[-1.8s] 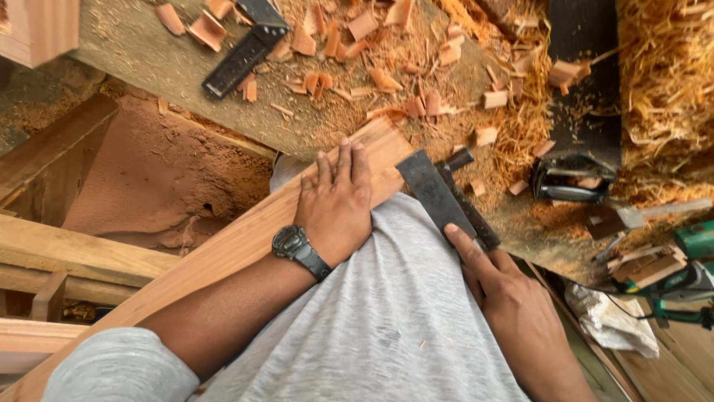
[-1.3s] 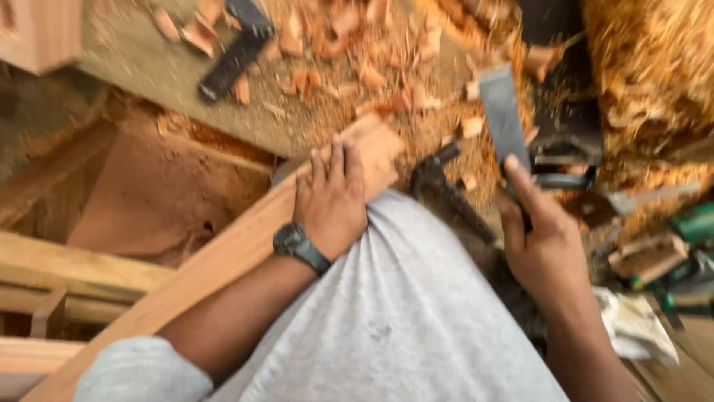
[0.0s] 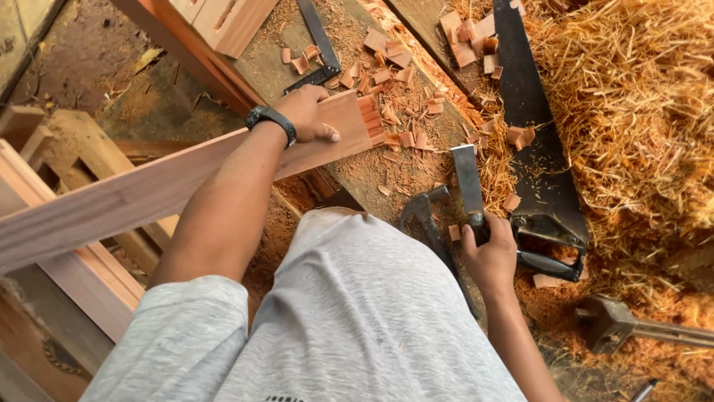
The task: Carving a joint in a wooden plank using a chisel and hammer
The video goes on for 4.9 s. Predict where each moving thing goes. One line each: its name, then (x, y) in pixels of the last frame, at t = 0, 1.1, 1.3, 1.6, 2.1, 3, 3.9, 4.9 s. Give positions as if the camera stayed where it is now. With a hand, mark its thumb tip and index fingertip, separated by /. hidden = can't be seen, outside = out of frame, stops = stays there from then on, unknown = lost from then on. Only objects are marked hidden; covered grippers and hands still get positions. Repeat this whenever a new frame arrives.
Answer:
long wooden plank: (178, 184) (227, 195) (228, 193) (225, 194) (200, 173) (195, 163) (178, 158) (144, 150)
wide chisel with wooden handle: (475, 216) (441, 104) (434, 104) (448, 70) (465, 131) (450, 136) (504, 156) (360, 24)
left hand: (336, 141)/(326, 113) (324, 149)/(321, 164) (321, 149)/(321, 166) (328, 146)/(322, 164) (342, 149)/(312, 119) (335, 149)/(326, 103) (301, 146)/(334, 118) (398, 56)/(400, 43)
right hand: (466, 227)/(482, 212) (418, 114)/(413, 94) (413, 113)/(410, 95) (431, 80)/(430, 65) (459, 145)/(470, 98) (454, 173)/(468, 152) (520, 169)/(563, 159) (412, 192)/(433, 172)

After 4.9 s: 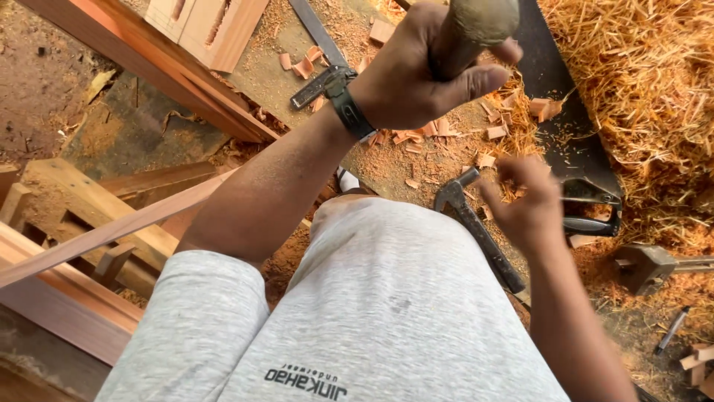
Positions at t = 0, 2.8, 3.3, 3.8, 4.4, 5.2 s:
wide chisel with wooden handle: (457, 45) (396, 73) (396, 88) (427, 51) (497, 161) (475, 187)
claw hammer with dark handle: (474, 227) hidden (504, 53) (557, 80) (620, 281) (543, 322)
left hand: (509, 74)/(506, 59) (420, 15)/(424, 26) (444, 40)/(435, 24) (467, 73)/(420, 80) (507, 202)/(476, 174) (473, 215)/(461, 199)

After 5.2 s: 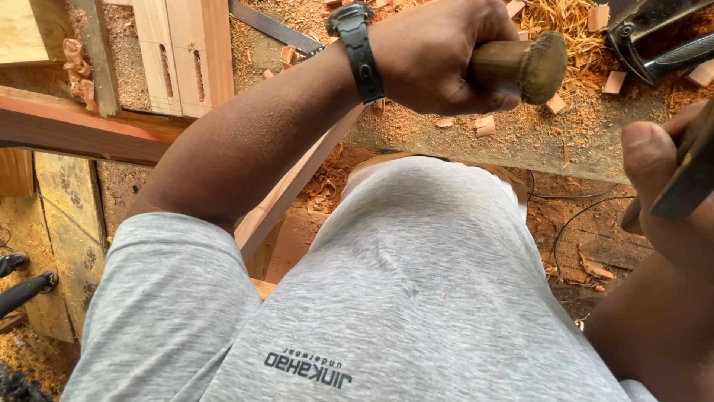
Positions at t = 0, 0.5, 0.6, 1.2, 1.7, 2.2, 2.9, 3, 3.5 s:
wide chisel with wooden handle: (491, 67) (482, 61) (481, 62) (486, 55) (489, 71) (462, 35) (459, 78) (452, 92) (446, 107)
claw hammer with dark handle: (681, 179) (602, 113) (597, 114) (593, 105) (623, 114) (671, 116) (665, 144) (607, 168) (538, 171)
left hand: (507, 101)/(482, 91) (507, 98)/(485, 87) (508, 97)/(483, 85) (517, 93)/(515, 73) (506, 106)/(493, 99) (508, 75)/(500, 59) (480, 113)/(480, 81) (480, 127)/(492, 105) (461, 133)/(451, 132)
right hand: (638, 124)/(647, 143) (581, 107)/(615, 141) (572, 113)/(598, 102) (573, 112)/(598, 65) (580, 107)/(602, 91) (621, 113)/(623, 107) (694, 163)/(625, 137) (600, 157)/(596, 125) (559, 145)/(559, 125)

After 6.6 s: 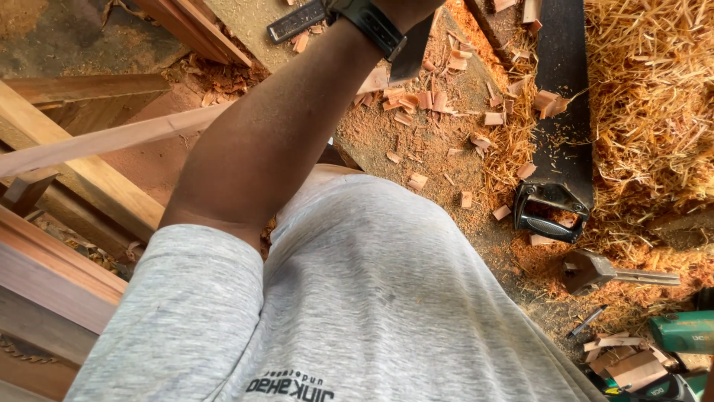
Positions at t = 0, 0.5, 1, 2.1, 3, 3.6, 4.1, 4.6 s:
wide chisel with wooden handle: hidden hidden hidden (412, 60) (407, 55) (408, 42) (414, 17) (415, 39)
claw hammer with dark handle: hidden hidden (648, 145) (476, 199) (460, 236) (481, 222) (481, 179) (508, 202)

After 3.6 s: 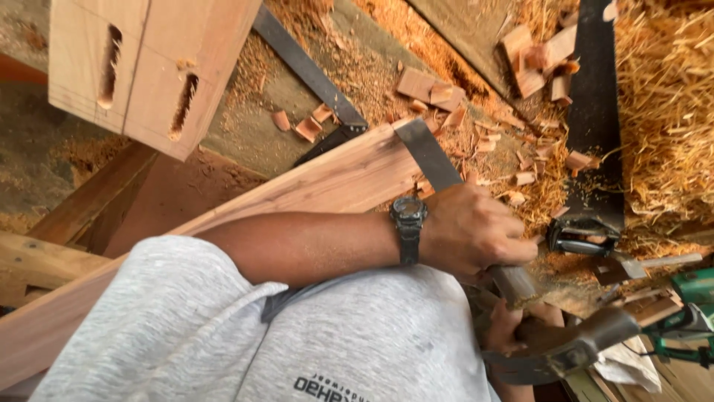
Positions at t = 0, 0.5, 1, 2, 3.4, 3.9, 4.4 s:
wide chisel with wooden handle: (463, 210) (473, 206) (471, 211) (475, 205) (471, 204) (474, 194) (497, 231)
claw hammer with dark handle: (552, 346) (556, 336) (579, 340) (610, 364) (620, 359) (633, 355) (680, 360)
left hand: (518, 261)/(518, 250) (525, 261)/(517, 247) (518, 272)/(517, 262) (528, 262)/(521, 240) (513, 259)/(519, 240) (526, 240)/(515, 221) (561, 311)/(594, 311)
right hand: (509, 297)/(515, 305) (516, 294)/(525, 302) (537, 310)/(558, 312) (546, 305)/(555, 336) (553, 306)/(544, 328) (586, 293)/(604, 306) (615, 333)/(645, 326)

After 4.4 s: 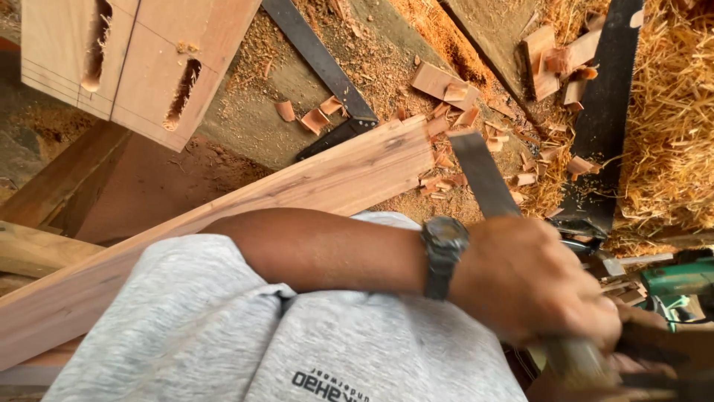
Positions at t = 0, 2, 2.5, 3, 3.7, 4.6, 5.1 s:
wide chisel with wooden handle: (515, 243) hidden hidden (461, 109) (484, 112) (451, 103) (473, 112)
claw hammer with dark handle: (653, 355) (503, 233) outside (598, 100) (573, 131) (592, 144) (536, 169)
right hand: (595, 328)/(624, 322) (492, 258)/(505, 244) (658, 244)/(696, 198) (616, 188)/(589, 156) (604, 200)/(576, 179) (615, 230)/(611, 207) (593, 235)/(573, 224)

